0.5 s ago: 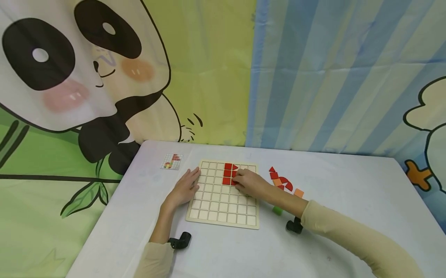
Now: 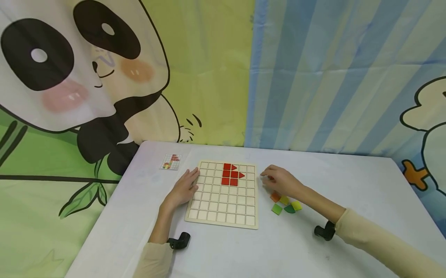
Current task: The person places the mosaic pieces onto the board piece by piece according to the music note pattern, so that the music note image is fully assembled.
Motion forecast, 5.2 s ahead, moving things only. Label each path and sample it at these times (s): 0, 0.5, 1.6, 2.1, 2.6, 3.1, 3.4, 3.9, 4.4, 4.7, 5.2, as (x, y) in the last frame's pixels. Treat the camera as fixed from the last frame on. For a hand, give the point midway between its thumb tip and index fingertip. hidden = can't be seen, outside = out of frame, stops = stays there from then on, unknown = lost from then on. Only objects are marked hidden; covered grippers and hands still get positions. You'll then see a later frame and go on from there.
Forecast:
red square tile: (273, 175) (273, 175) (248, 182) (241, 182) stops
red triangle tile: (270, 169) (270, 169) (270, 169) (270, 169) (270, 169) (270, 169) (270, 169) (270, 169) (272, 168) (263, 171) (250, 183)
right hand: (260, 181) (271, 178) (246, 183) (240, 184) (240, 185) (258, 176) (269, 170) (267, 171) (267, 171) (258, 175) (247, 186)

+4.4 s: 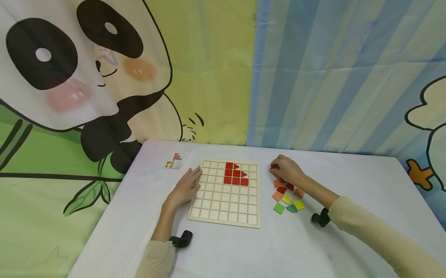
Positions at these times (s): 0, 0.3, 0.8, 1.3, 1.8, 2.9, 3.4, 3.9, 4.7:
red triangle tile: (274, 167) (265, 170) (253, 182) stops
right hand: (269, 170) (260, 174) (249, 185) (249, 185) (249, 185) (280, 187) (291, 194) (277, 200) (273, 203)

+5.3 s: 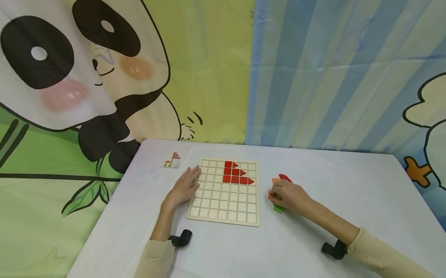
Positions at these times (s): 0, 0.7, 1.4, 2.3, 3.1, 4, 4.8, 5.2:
orange square tile: (270, 195) (225, 188) stops
green square tile: (278, 208) hidden hidden hidden (278, 208) (263, 193) (223, 197) (223, 196)
right hand: (270, 200) (223, 192) (222, 192) (245, 194) (278, 213) (260, 196) (223, 202) (223, 199)

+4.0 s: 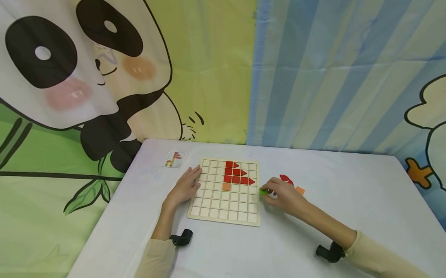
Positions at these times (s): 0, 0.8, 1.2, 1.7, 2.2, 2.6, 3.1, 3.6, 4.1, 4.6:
green square tile: (263, 193) (224, 197) stops
orange square tile: (277, 182) (277, 182) (277, 182) (277, 182) (277, 182) (276, 182) (277, 183) (250, 191) (231, 201) (225, 204)
right hand: (261, 197) (224, 202) (224, 199) (226, 203) (258, 191) (276, 184) (274, 185) (246, 192) (227, 204) (221, 209)

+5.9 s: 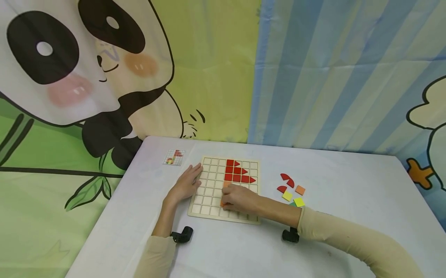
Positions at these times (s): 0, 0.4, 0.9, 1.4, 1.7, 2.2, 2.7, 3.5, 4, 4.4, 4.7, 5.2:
red quarter-circle tile: (291, 183) (291, 183) (291, 183) (291, 183) (291, 185) (291, 184) (292, 182) (242, 201) (223, 212) stops
right hand: (223, 211) (225, 211) (271, 195) (291, 188) (289, 190) (291, 187) (290, 186) (239, 202) (221, 213) (220, 213) (219, 214) (222, 217)

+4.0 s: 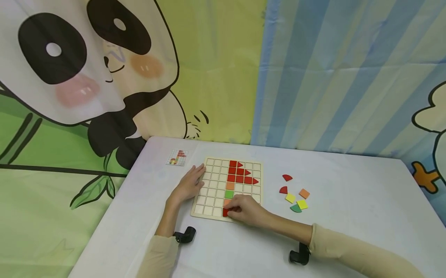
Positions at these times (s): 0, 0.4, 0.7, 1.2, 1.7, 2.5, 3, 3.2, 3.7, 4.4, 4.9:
yellow square tile: (302, 205) (302, 205) (302, 205) (302, 205) (302, 205) (302, 205) (302, 205) (302, 205) (302, 205) (279, 199) (236, 205)
right hand: (224, 214) (222, 214) (222, 215) (224, 217) (226, 216) (300, 191) (301, 204) (301, 207) (302, 210) (278, 204) (234, 211)

